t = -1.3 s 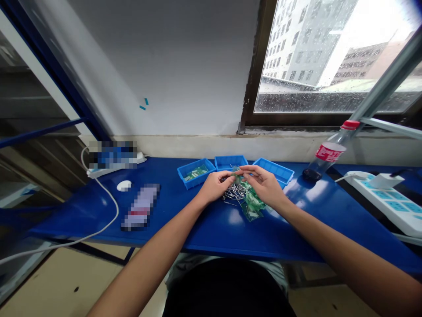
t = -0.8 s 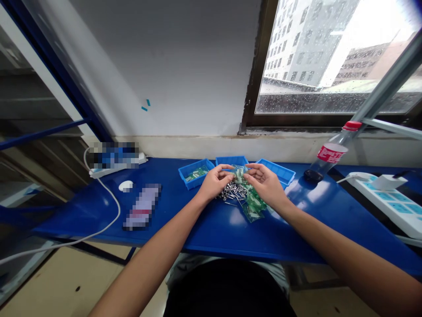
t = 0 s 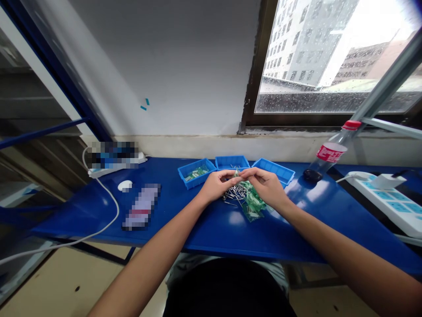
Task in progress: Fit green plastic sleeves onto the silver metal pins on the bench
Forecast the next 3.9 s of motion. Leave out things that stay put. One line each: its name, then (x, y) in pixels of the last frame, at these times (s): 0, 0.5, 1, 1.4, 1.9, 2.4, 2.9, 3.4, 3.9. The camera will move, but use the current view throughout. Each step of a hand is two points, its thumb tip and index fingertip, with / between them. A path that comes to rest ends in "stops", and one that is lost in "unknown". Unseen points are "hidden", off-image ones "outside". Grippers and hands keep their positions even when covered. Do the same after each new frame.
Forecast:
silver metal pin: hidden hidden hidden hidden (234, 186) (235, 179) stops
left hand: (242, 181)/(242, 176) (213, 167)/(219, 163) (212, 169)/(208, 176) (228, 174)/(231, 176) (232, 179)/(234, 182) (234, 180)/(242, 178) (237, 180)/(237, 178) (239, 179)/(238, 171) (238, 181)/(235, 176)
right hand: (248, 176)/(243, 179) (247, 180)/(241, 182) (235, 198)/(229, 197) (237, 195)/(232, 198) (240, 188)/(232, 192) (243, 182)/(237, 181) (241, 182)/(239, 179) (242, 184)/(240, 178) (239, 183)/(238, 180)

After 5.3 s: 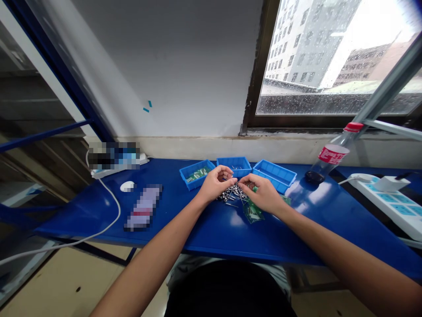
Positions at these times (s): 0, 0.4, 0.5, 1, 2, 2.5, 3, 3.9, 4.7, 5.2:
left hand: (240, 181)/(232, 175) (241, 183)/(234, 175) (240, 181)/(237, 173) (237, 178)/(237, 172) (227, 184)/(233, 181) (223, 184)/(230, 183) (230, 181)/(232, 180) (238, 182)/(237, 177) (233, 177)/(235, 174) (232, 179)/(235, 175)
right hand: (240, 185)/(240, 187) (239, 185)/(237, 186) (240, 185)/(236, 186) (241, 180)/(242, 182) (238, 189)/(232, 187) (239, 188)/(235, 187) (241, 184)/(236, 181) (241, 184)/(241, 178) (243, 186)/(240, 183) (243, 190)/(239, 189)

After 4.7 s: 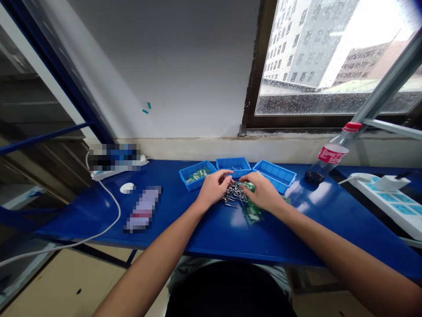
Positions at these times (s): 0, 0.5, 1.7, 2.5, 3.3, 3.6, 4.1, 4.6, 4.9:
left hand: (232, 178)/(235, 175) (232, 180)/(234, 175) (237, 184)/(238, 167) (239, 192)/(243, 175) (239, 181)/(233, 181) (240, 181)/(237, 181) (238, 180)/(238, 176) (223, 167)/(231, 172) (223, 167)/(230, 173)
right hand: (243, 186)/(239, 184) (243, 190)/(239, 190) (241, 184)/(238, 183) (241, 188)/(243, 190) (240, 185)/(236, 185) (239, 185)/(237, 186) (243, 179)/(240, 181) (237, 183)/(236, 185) (231, 203)/(217, 202)

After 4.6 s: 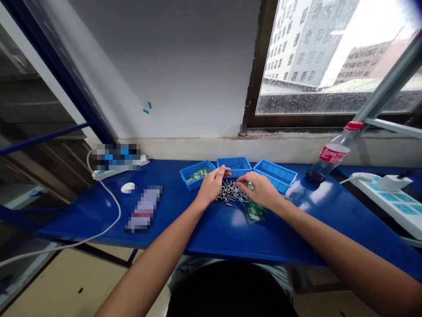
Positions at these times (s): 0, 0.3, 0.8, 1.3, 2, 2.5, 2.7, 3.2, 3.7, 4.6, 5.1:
left hand: (224, 166)/(232, 172) (224, 166)/(231, 172) (230, 170)/(234, 176) (231, 171)/(235, 178) (238, 183)/(240, 180) (240, 180)/(241, 180) (240, 182)/(241, 185) (237, 187)/(238, 181) (238, 185)/(241, 174) (235, 188)/(238, 187) (239, 182)/(240, 185)
right hand: (238, 183)/(237, 185) (232, 203)/(218, 201) (235, 199)/(227, 203) (235, 197)/(231, 200) (242, 182)/(241, 183) (245, 185)/(240, 182) (242, 186)/(240, 184) (239, 185)/(239, 185) (244, 185)/(241, 180) (240, 187)/(240, 186) (243, 186)/(241, 184)

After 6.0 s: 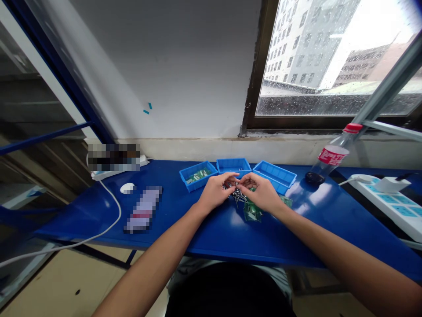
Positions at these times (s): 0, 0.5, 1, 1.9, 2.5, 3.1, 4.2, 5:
left hand: (236, 188)/(241, 177) (237, 186)/(243, 173) (238, 182)/(237, 174) (236, 181)/(232, 170) (231, 178)/(232, 170) (233, 191)/(237, 186) (240, 189)/(241, 180) (236, 190)/(244, 181)
right hand: (238, 187)/(240, 185) (240, 186)/(243, 184) (241, 182)/(243, 180) (241, 184)/(235, 178) (263, 171)/(260, 170) (246, 184)/(241, 181) (242, 187)/(241, 185) (242, 189)/(241, 185)

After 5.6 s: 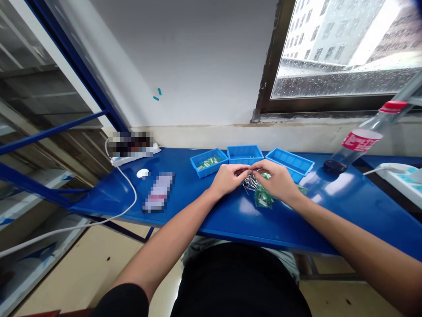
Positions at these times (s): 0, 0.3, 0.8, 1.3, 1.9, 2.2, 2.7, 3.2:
left hand: (252, 173)/(254, 170) (246, 176)/(252, 173) (252, 171)/(253, 173) (247, 174)/(251, 171) (250, 169)/(250, 172) (249, 173)/(252, 171) (249, 172)/(252, 168) (252, 182)/(251, 174)
right hand: (254, 172)/(251, 171) (250, 172)/(252, 172) (254, 173)/(251, 171) (251, 171)/(252, 171) (254, 171)/(252, 169) (253, 172)/(250, 172) (251, 172)/(252, 168) (277, 160)/(273, 159)

